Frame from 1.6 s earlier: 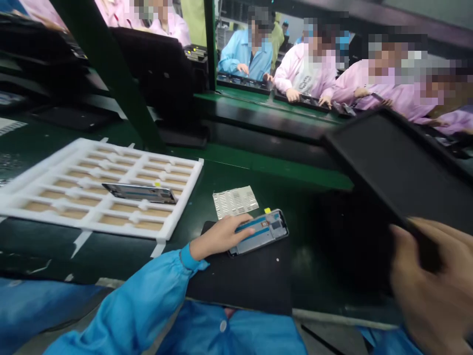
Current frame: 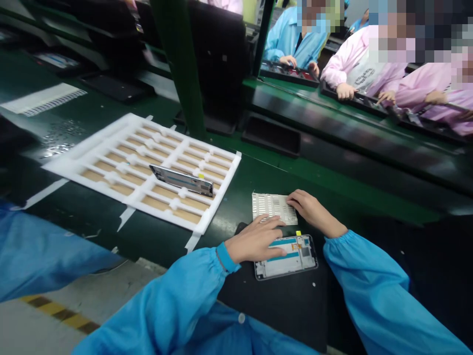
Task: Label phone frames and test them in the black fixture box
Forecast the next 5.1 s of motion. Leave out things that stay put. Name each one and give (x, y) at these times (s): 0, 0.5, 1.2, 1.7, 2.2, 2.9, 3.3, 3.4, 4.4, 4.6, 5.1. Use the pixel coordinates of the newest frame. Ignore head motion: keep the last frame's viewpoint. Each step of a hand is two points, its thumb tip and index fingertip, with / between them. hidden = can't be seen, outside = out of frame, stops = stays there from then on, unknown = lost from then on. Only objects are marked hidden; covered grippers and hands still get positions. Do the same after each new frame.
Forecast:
phone frame with blue strips and yellow tab: (285, 256) (286, 258) (314, 271) (318, 269) (319, 273) (315, 272) (284, 246) (277, 242) (285, 257) (282, 268) (277, 271)
left hand: (286, 256)/(282, 244) (290, 262)/(283, 249) (321, 278)/(324, 268) (311, 271)/(317, 269) (312, 272)/(316, 270) (308, 274)/(315, 271) (288, 235)/(292, 235) (283, 229)/(286, 228) (285, 255)/(293, 251) (271, 270)/(282, 264) (268, 272)/(277, 268)
right hand: (289, 201)/(287, 205) (321, 190)/(317, 195) (337, 272)/(332, 257) (334, 275)/(331, 272) (337, 283)/(331, 276) (337, 288)/(321, 277) (297, 207)/(294, 209) (290, 203)/(288, 206) (312, 254)/(313, 252) (308, 277)/(301, 275) (294, 281)/(287, 275)

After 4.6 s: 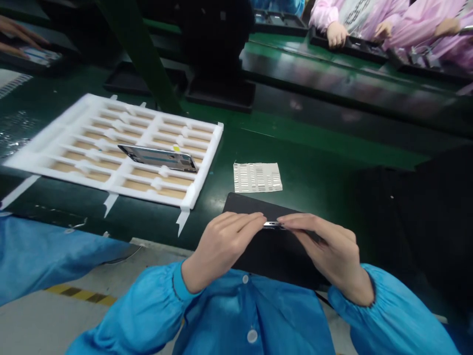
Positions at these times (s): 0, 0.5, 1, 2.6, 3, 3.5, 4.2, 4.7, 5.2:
phone frame with blue strips and yellow tab: (265, 225) (262, 229) (262, 234) (150, 167) stops
phone frame with blue strips and yellow tab: hidden hidden hidden outside hidden (317, 220) (299, 236) (306, 234) (303, 235)
shallow black tray: outside outside outside outside outside outside (283, 100) (278, 103) (278, 103)
left hand: (256, 229)/(267, 222) (253, 231)/(262, 227) (253, 237)/(262, 232) unknown
right hand: (291, 229)/(282, 227) (278, 235)/(271, 230) (281, 248)/(273, 233) outside outside outside (307, 117)/(303, 113) outside outside

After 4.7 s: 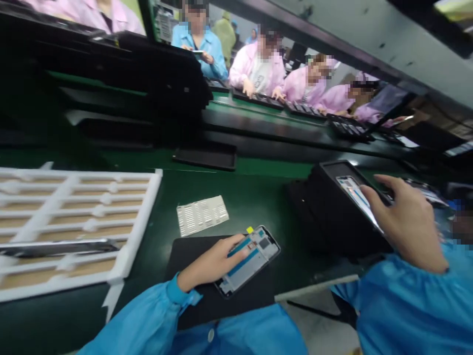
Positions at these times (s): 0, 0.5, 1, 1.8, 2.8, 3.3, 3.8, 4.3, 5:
phone frame with blue strips and yellow tab: (246, 260) (246, 260) (246, 256) (240, 265) (224, 258) (224, 257) (225, 258) (222, 256) (231, 262)
phone frame with blue strips and yellow tab: (359, 198) (370, 200) (315, 233) (280, 228) stops
shallow black tray: (355, 202) (355, 202) (355, 202) (355, 178) (235, 164) stops
white label sheet: (202, 215) (202, 215) (202, 215) (202, 215) (202, 215) (202, 215) (202, 215) (208, 215) (214, 216)
left hand: (250, 251)/(253, 243) (251, 250)/(253, 243) (249, 247)/(251, 241) (246, 249)/(247, 252) (231, 241)/(226, 246) (231, 242)/(226, 246) (229, 242)/(224, 247) (230, 241)/(230, 237) (228, 263)/(237, 252)
right hand: (353, 188)/(363, 178) (352, 196)/(367, 184) (310, 213)/(312, 209) (323, 190)/(323, 179) (219, 204)/(219, 209) (226, 177)/(223, 179) (232, 166)/(230, 168) (248, 224)/(245, 223) (248, 262)/(251, 258)

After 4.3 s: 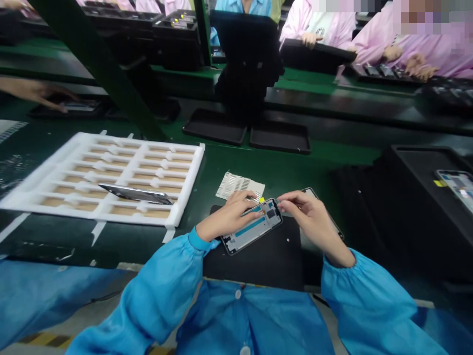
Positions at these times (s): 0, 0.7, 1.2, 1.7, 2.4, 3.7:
phone frame with blue strips and yellow tab: (251, 227) (256, 230) (257, 233) (256, 233) (258, 232) (250, 240)
left hand: (261, 216)/(261, 213) (257, 235)/(267, 227) (263, 242)/(268, 241) (257, 236)/(263, 234) (251, 231)/(264, 227) (238, 243)/(243, 233)
right hand: (282, 201)/(279, 200) (278, 238)/(282, 236) (272, 242)/(277, 243) (277, 237)/(276, 237) (278, 225)/(272, 217) (256, 240)/(248, 231)

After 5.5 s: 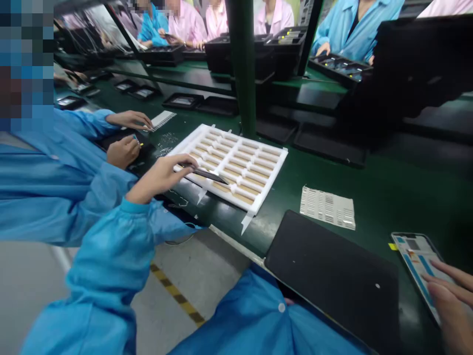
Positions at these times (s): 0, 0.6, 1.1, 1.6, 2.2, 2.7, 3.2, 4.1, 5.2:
phone frame with blue strips and yellow tab: (202, 174) (186, 165) hidden hidden hidden hidden hidden hidden hidden
phone frame with blue strips and yellow tab: hidden outside hidden (375, 248) (351, 248) (333, 249) (333, 249) (333, 245) (352, 247)
shallow black tray: hidden outside outside hidden (406, 149) (397, 147) stops
white label sheet: (327, 208) (327, 208) (327, 208) (327, 208) (327, 208) (327, 208) (327, 208) (330, 198) (324, 200)

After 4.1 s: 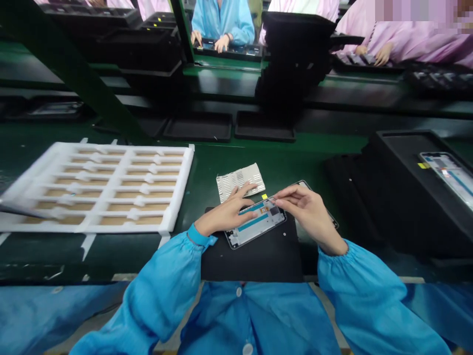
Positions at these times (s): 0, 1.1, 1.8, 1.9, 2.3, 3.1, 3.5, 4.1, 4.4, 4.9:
phone frame with blue strips and yellow tab: (255, 222) (260, 220) (261, 222) (262, 222) (256, 219) (244, 222) (249, 228) (247, 237) stops
left hand: (260, 215)/(260, 210) (267, 227)/(270, 225) (270, 223)/(271, 223) (269, 223)/(270, 222) (255, 214)/(262, 212) (245, 205)/(248, 206) (237, 232)/(245, 225) (232, 243)/(237, 237) stops
right hand: (275, 201)/(279, 197) (283, 224)/(284, 220) (289, 226)/(275, 222) (290, 227)/(273, 222) (270, 196)/(266, 194) (258, 169)/(260, 171) (261, 232)/(252, 232) (247, 240)/(241, 238) (248, 241)/(239, 246) (250, 245)/(236, 236)

